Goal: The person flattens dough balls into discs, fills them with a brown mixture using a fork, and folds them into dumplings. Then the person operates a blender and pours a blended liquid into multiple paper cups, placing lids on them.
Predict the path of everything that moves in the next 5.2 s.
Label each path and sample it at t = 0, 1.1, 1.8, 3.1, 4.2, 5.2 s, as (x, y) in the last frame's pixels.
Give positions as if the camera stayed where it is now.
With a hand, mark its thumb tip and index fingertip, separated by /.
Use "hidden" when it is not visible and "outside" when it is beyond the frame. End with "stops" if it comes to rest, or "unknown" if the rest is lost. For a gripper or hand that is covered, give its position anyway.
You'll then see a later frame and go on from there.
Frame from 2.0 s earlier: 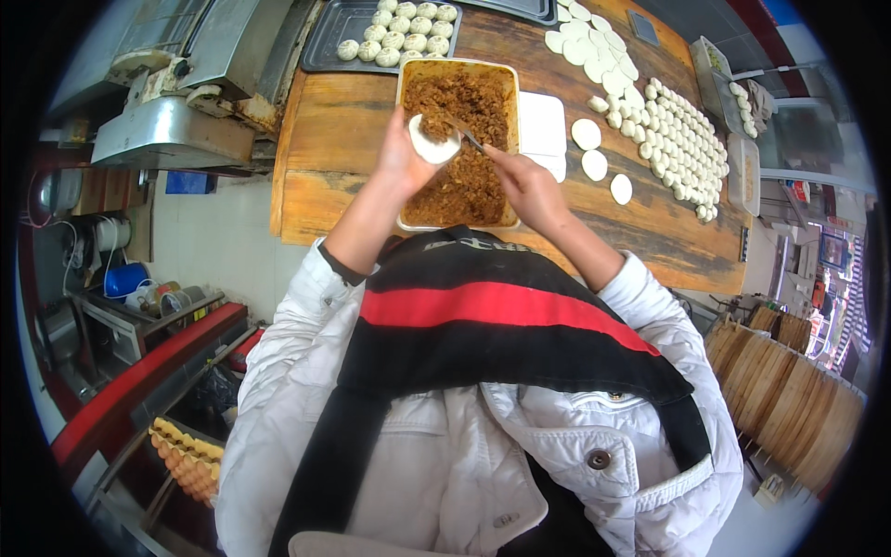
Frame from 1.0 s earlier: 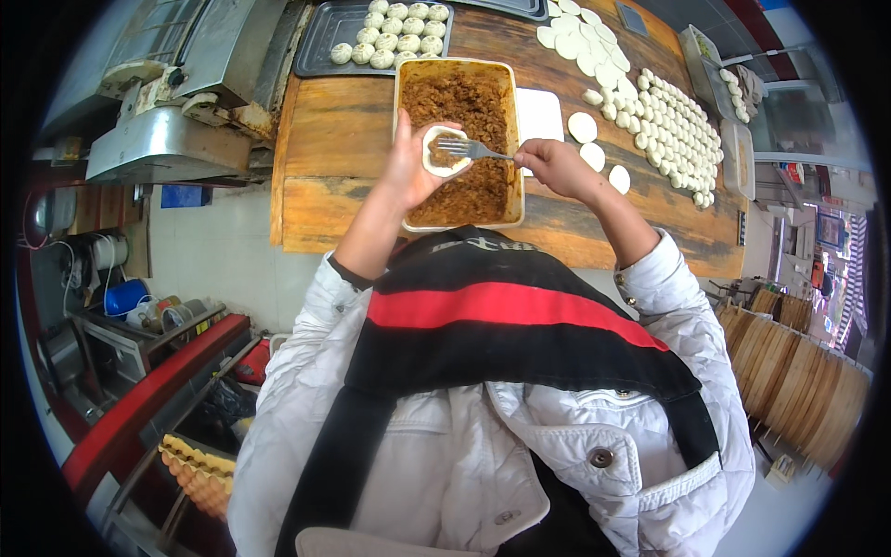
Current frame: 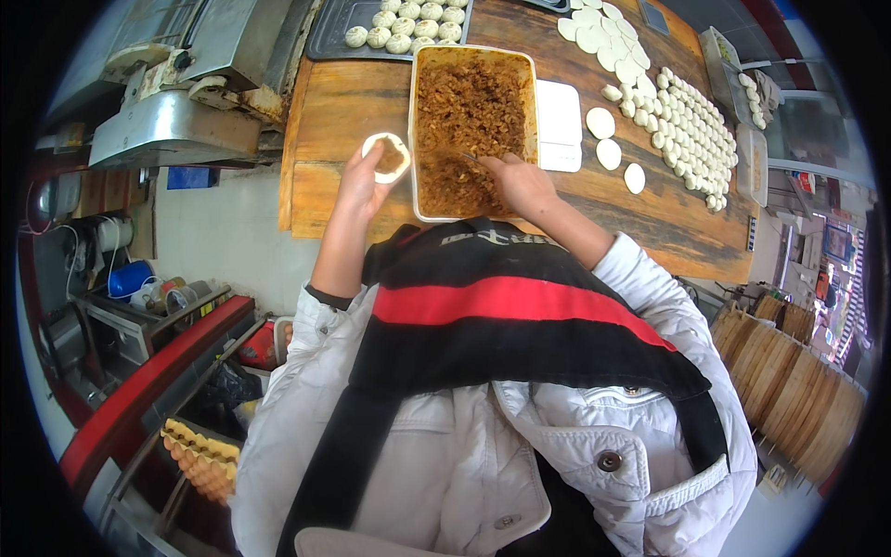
dough wrapper / filled dumpling: (386, 157) (401, 156) (445, 129) (429, 124) (473, 150) (482, 173)
metal fork: (471, 162) (488, 182) (532, 134) (535, 167) (585, 200) (585, 200)
left hand: (378, 142)/(389, 137) (393, 135)/(404, 133) (409, 97)/(454, 106) (424, 104)/(434, 101) (483, 151)/(482, 133) (485, 167)/(493, 162)
right hand: (506, 181)/(488, 163) (511, 193)/(496, 189) (544, 163)/(544, 162) (529, 178)/(530, 175) (499, 149)/(500, 143) (501, 170)/(503, 162)

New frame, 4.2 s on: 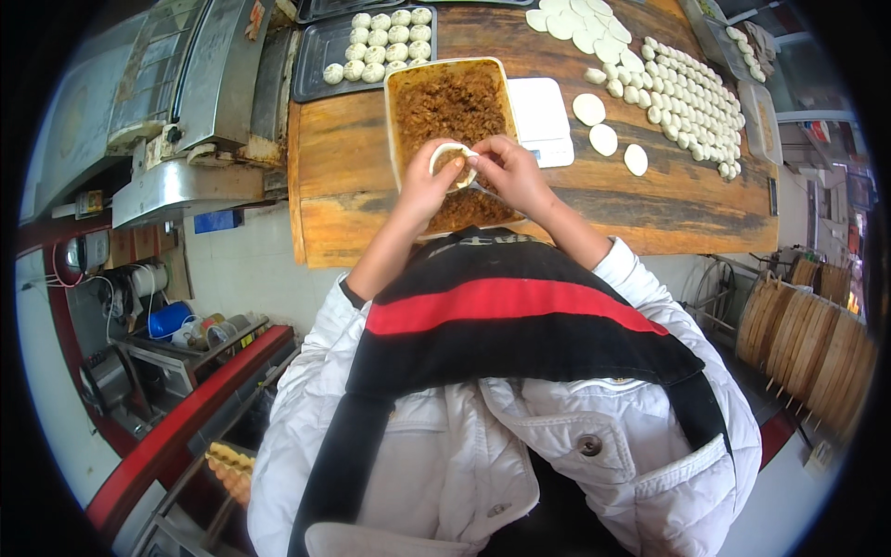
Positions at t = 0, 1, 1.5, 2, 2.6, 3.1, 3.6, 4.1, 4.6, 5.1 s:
dough wrapper / filled dumpling: (452, 164) (468, 184) (470, 149) (474, 161) (472, 167) (485, 147) (489, 146) (545, 91) (544, 99) (545, 99)
left hand: (461, 164)/(457, 147) (469, 178)/(478, 171) (471, 147)/(478, 139) (480, 155)/(487, 143) (478, 119)/(496, 158) (478, 132)/(486, 129) (495, 143)/(501, 136) (465, 129)/(456, 123) (394, 178)/(390, 179) (390, 180)/(391, 180)
right hand: (474, 159)/(475, 153) (480, 179)/(482, 171) (489, 156)/(490, 151) (491, 162)/(494, 149) (489, 170)/(494, 164) (497, 150)/(501, 146) (501, 153)/(508, 146) (554, 93)/(560, 94) (575, 106)/(576, 106) (536, 110)/(559, 80)

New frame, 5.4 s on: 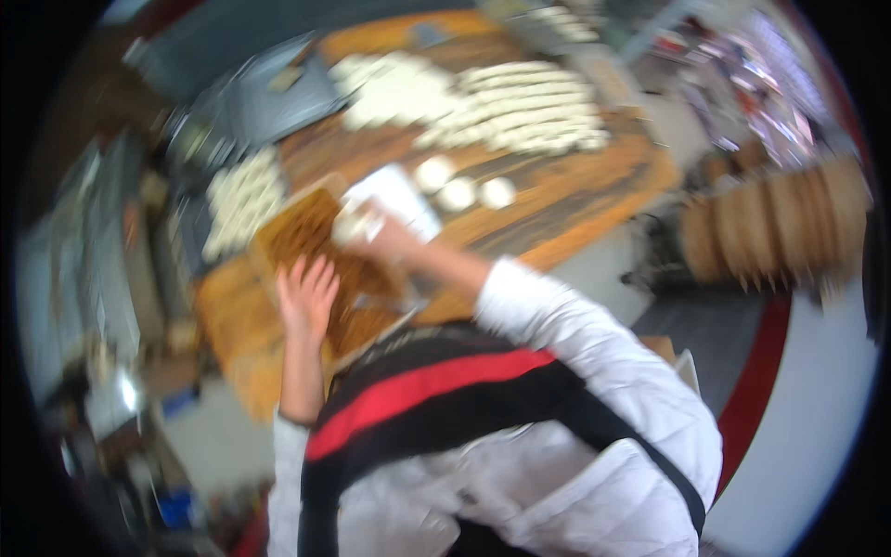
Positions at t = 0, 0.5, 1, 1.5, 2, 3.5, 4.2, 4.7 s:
dough wrapper / filled dumpling: (358, 224) (322, 280) (288, 316) (299, 305) (303, 297) (300, 304) (366, 294) (450, 259)
metal fork: (386, 302) (377, 299) (356, 291) (331, 290) (332, 304) (362, 329) (373, 340) (373, 340)
left hand: (277, 278)/(300, 264) (298, 269)/(323, 259) (260, 317)/(279, 306) (268, 299)/(291, 289) (271, 286)/(295, 277) (267, 291)/(291, 290) (337, 253)/(376, 284) (450, 206)/(462, 255)
right hand: (350, 248)/(354, 218) (399, 306)/(406, 289) (339, 302)/(344, 295) (346, 279)/(342, 287) (331, 302)/(329, 304) (348, 316)/(339, 305) (381, 297)/(383, 286) (468, 257)/(468, 251)

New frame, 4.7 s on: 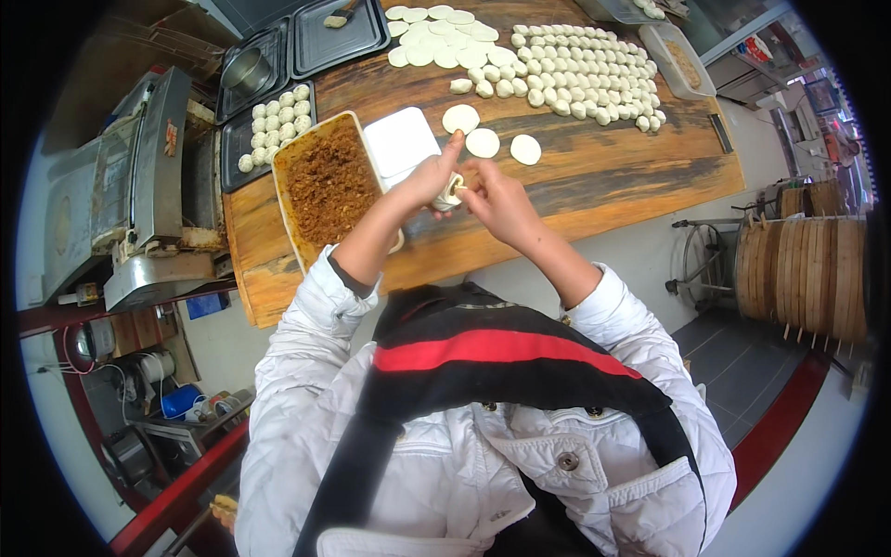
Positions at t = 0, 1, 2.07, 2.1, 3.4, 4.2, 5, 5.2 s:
dough wrapper / filled dumpling: (448, 191) (460, 130) (517, 123) (522, 117) (305, 109) (233, 148) hidden hidden
left hand: (454, 135)/(463, 189) (483, 81)/(482, 131) (514, 78)/(528, 109) (514, 83)/(529, 103) (290, 189)/(277, 197) (300, 198)/(292, 209) (731, 135)/(726, 99) (742, 148)/(740, 117)
right hand: (462, 190)/(465, 185) (475, 144)/(479, 141) (523, 131)/(529, 130) (530, 126)/(533, 125) (310, 123)/(311, 103) (296, 81)/(300, 79) (728, 215)/(726, 216) (754, 191)/(755, 182)

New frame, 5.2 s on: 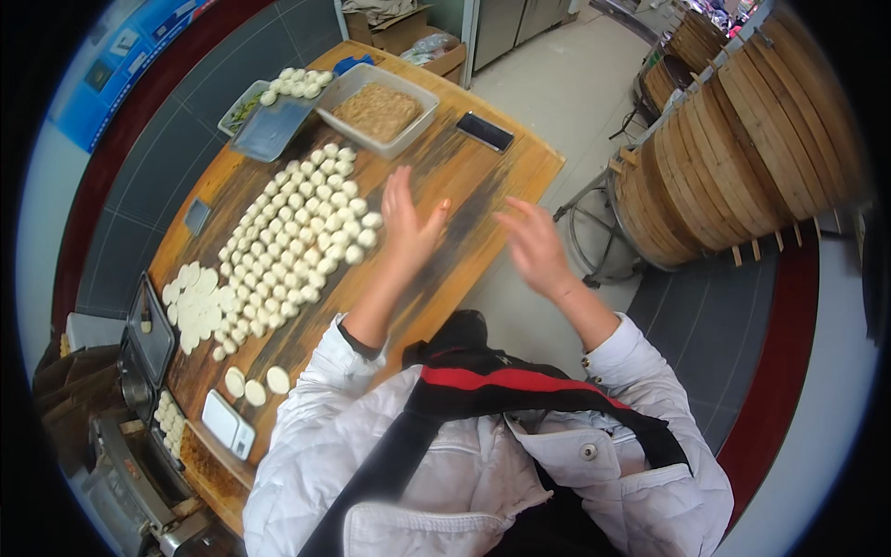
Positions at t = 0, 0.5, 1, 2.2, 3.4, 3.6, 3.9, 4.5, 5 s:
left hand: (444, 203)/(406, 167) (487, 174)/(456, 170) (477, 196)/(473, 200) (496, 6)/(498, 15) outside outside outside outside outside
right hand: (508, 238)/(500, 226) (559, 142)/(564, 145) (536, 128)/(539, 132) outside outside outside outside outside outside

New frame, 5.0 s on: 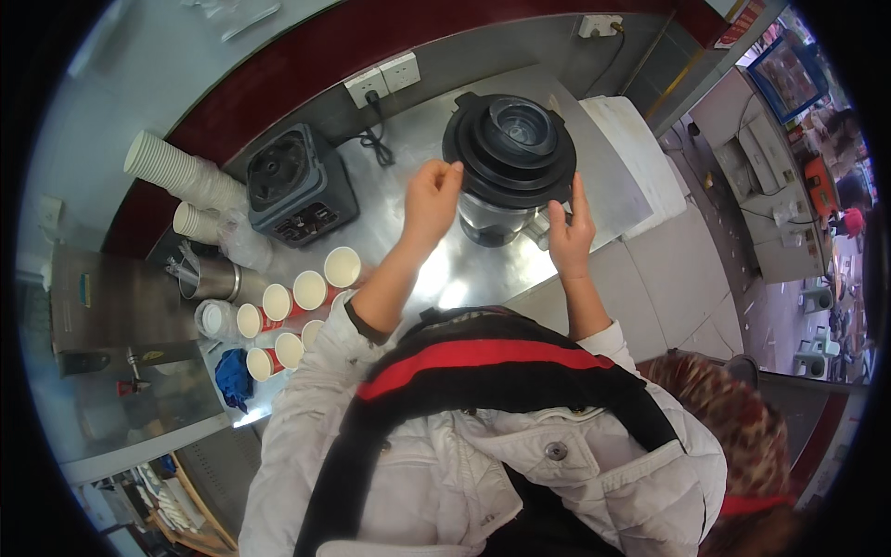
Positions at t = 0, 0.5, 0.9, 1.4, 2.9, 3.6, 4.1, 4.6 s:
clear blender jar with black lid: (507, 167) (507, 165) (513, 166) (497, 197) (388, 240) (386, 237) stops
left hand: (460, 167)/(455, 182) (445, 123)/(449, 120) (469, 126)/(467, 117) (444, 175)/(441, 161) (323, 269)/(328, 252) (321, 265)/(333, 247) (317, 261)/(334, 243) (312, 261)/(333, 242)
right hand: (550, 202)/(576, 176) (557, 221)/(556, 219) (564, 208)/(557, 215) (561, 235)/(556, 241) (434, 172)/(448, 190) (418, 165)/(437, 181) (408, 160)/(433, 172) (396, 158)/(424, 172)

